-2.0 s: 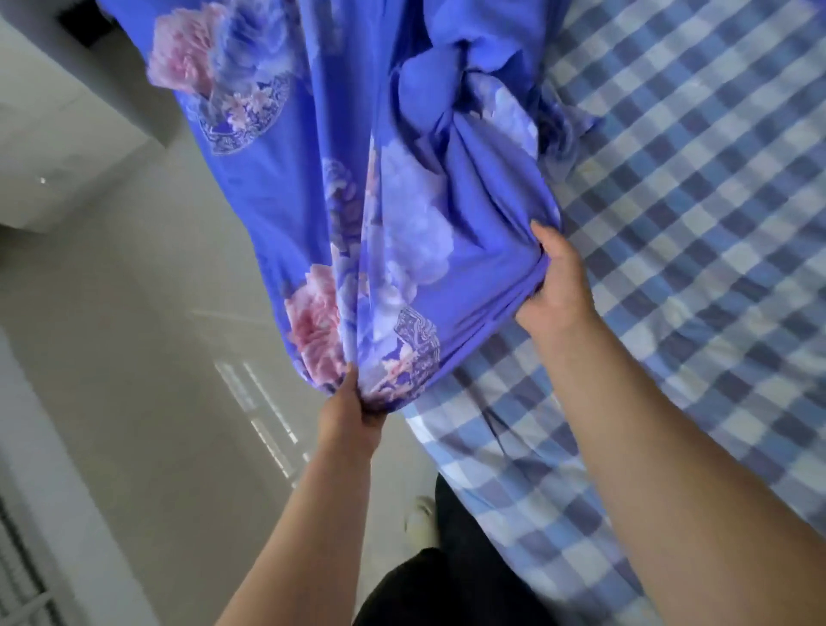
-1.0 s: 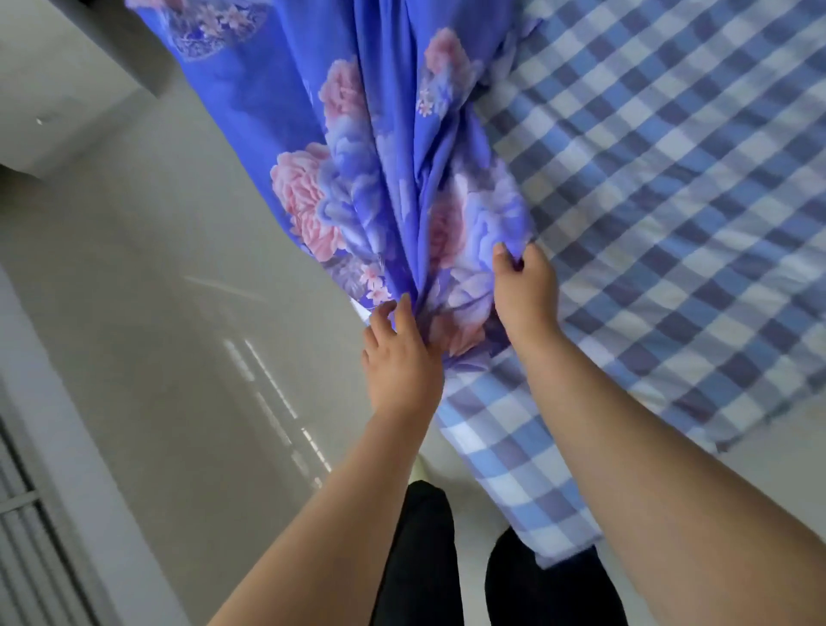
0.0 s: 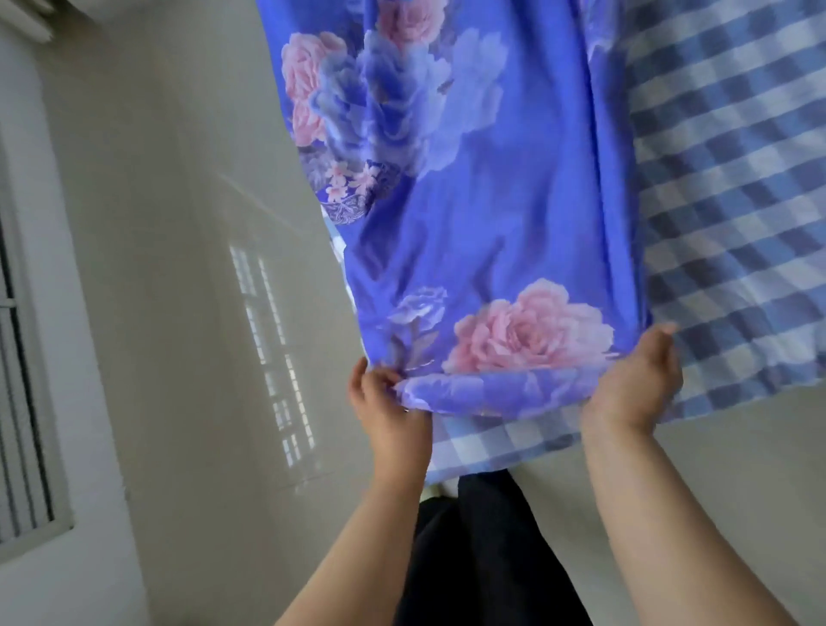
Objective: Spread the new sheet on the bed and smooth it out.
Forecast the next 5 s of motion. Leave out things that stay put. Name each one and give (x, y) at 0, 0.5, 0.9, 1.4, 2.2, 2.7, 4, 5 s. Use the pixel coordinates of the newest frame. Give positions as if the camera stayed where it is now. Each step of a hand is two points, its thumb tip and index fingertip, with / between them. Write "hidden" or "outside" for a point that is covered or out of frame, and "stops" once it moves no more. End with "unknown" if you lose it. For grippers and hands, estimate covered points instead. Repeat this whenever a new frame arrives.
purple floral bed sheet: (471, 181) (472, 233) (500, 267) (500, 314) (548, 353) (687, 280) (665, 292) (597, 297)
left hand: (417, 392)/(408, 378) (465, 371)/(494, 377) (398, 497)/(388, 493) (355, 569)/(341, 545) (591, 559)/(606, 559) (577, 571)/(576, 563) (521, 546)/(531, 520) unknown
right hand: (659, 328)/(622, 330) (629, 436)/(604, 407) (637, 421)/(592, 408) (645, 498)/(636, 486) (684, 538)/(627, 514) outside outside outside

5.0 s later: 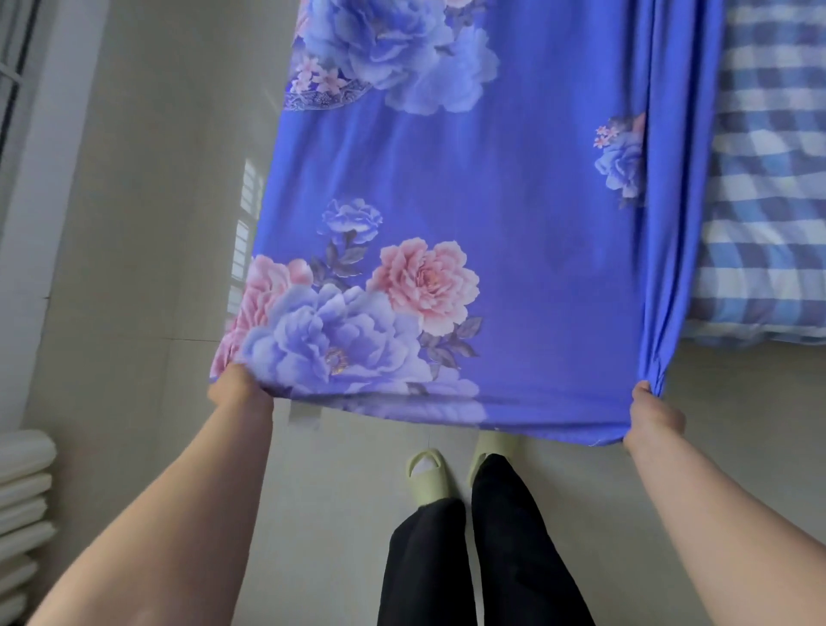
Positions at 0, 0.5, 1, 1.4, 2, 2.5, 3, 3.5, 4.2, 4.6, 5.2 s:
purple floral bed sheet: (490, 194) (495, 185) (535, 145) (671, 121) (695, 139) (656, 103) (661, 80) (663, 94) outside stops
right hand: (642, 383)/(637, 401) (602, 384)/(590, 376) (712, 260)/(658, 253) outside outside outside outside outside outside outside outside

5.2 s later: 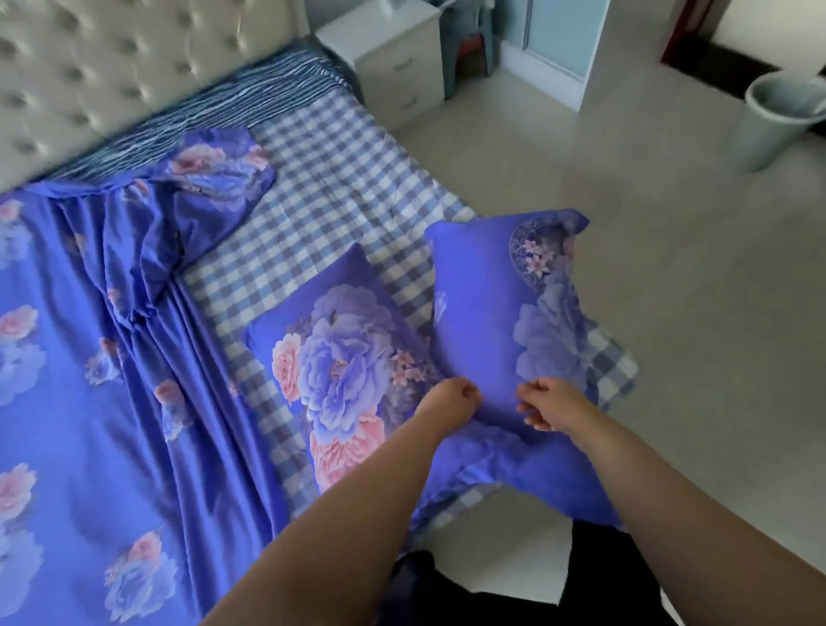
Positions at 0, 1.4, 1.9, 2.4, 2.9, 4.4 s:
purple floral bed sheet: (116, 361) (116, 361) (116, 361) (116, 361) (116, 361) (189, 85)
left hand: (469, 398)/(465, 409) (567, 52)/(565, 64) (436, 55)/(441, 59) (342, 60)/(349, 63) (294, 98)/(297, 104) (236, 108)/(232, 118)
right hand: (516, 391)/(518, 402) (585, 17)/(595, 13) (433, 18)/(440, 12) (333, 24)/(337, 20) (277, 75)/(279, 79) (237, 42)/(242, 50)

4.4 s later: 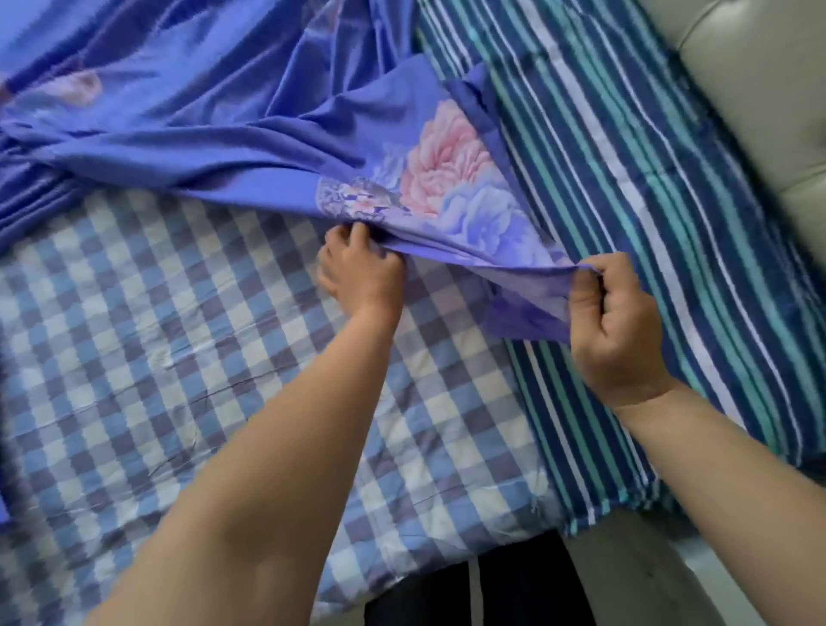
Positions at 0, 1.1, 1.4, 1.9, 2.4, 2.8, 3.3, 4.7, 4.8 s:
purple floral bed sheet: (258, 116) (270, 162) (239, 189) (348, 227) (441, 272) (503, 303) (540, 330) (556, 181) (538, 136)
left hand: (381, 241)/(367, 227) (386, 395)/(384, 379) (468, 502)/(456, 467) (571, 503)/(580, 480) (573, 519)/(586, 469) (575, 545)/(600, 490) (588, 565)/(611, 524) (709, 331)/(688, 291) (670, 300)/(649, 245)
right hand: (578, 270)/(577, 276) (592, 347)/(587, 347) (556, 369)/(526, 381) outside outside outside outside (812, 386)/outside (822, 379)/outside

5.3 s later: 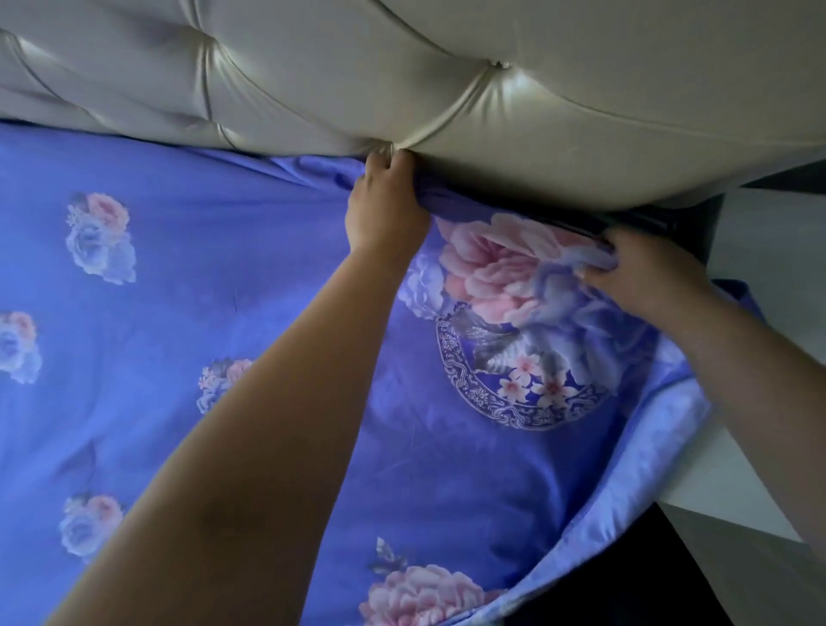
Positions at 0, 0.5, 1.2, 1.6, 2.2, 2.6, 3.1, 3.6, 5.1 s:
purple floral bed sheet: (219, 336) (267, 352) (312, 358) (302, 378) (334, 371) (348, 360) (353, 378) (337, 402) (300, 383)
left hand: (399, 200)/(404, 178) (412, 223)/(414, 219) (427, 270)/(426, 269) (401, 308)/(409, 310) (485, 217)/(476, 208) (531, 245)/(456, 234) (568, 288)/(555, 257) (496, 473)/(484, 473) (503, 327)/(481, 278)
right hand: (578, 277)/(599, 257) (584, 351)/(594, 322) (561, 330)/(579, 306) (467, 299)/(420, 260) (785, 240)/(790, 237) (813, 217)/outside (624, 248)/(674, 204) (543, 455)/(557, 389) (566, 285)/(591, 235)

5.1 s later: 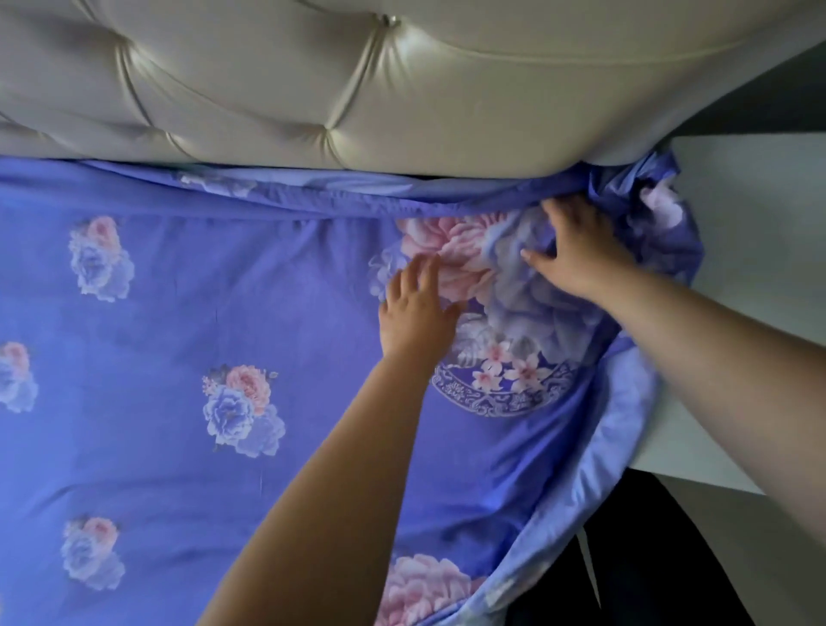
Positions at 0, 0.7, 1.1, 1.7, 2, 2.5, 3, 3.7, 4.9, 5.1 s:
purple floral bed sheet: (258, 374) (274, 339) (214, 373) (223, 431) (228, 470) (237, 554) (206, 578) outside outside outside
left hand: (460, 301)/(434, 255) (495, 200)/(501, 184) (322, 319)/(286, 294) (372, 485)/(355, 447) (352, 590)/(333, 579) outside outside/(265, 622) outside outside outside
right hand: (521, 253)/(542, 201) (529, 244)/(534, 227) (378, 302)/(368, 258) (400, 515)/(395, 488) (376, 613)/(372, 546) outside (394, 597)/(390, 609) outside outside outside

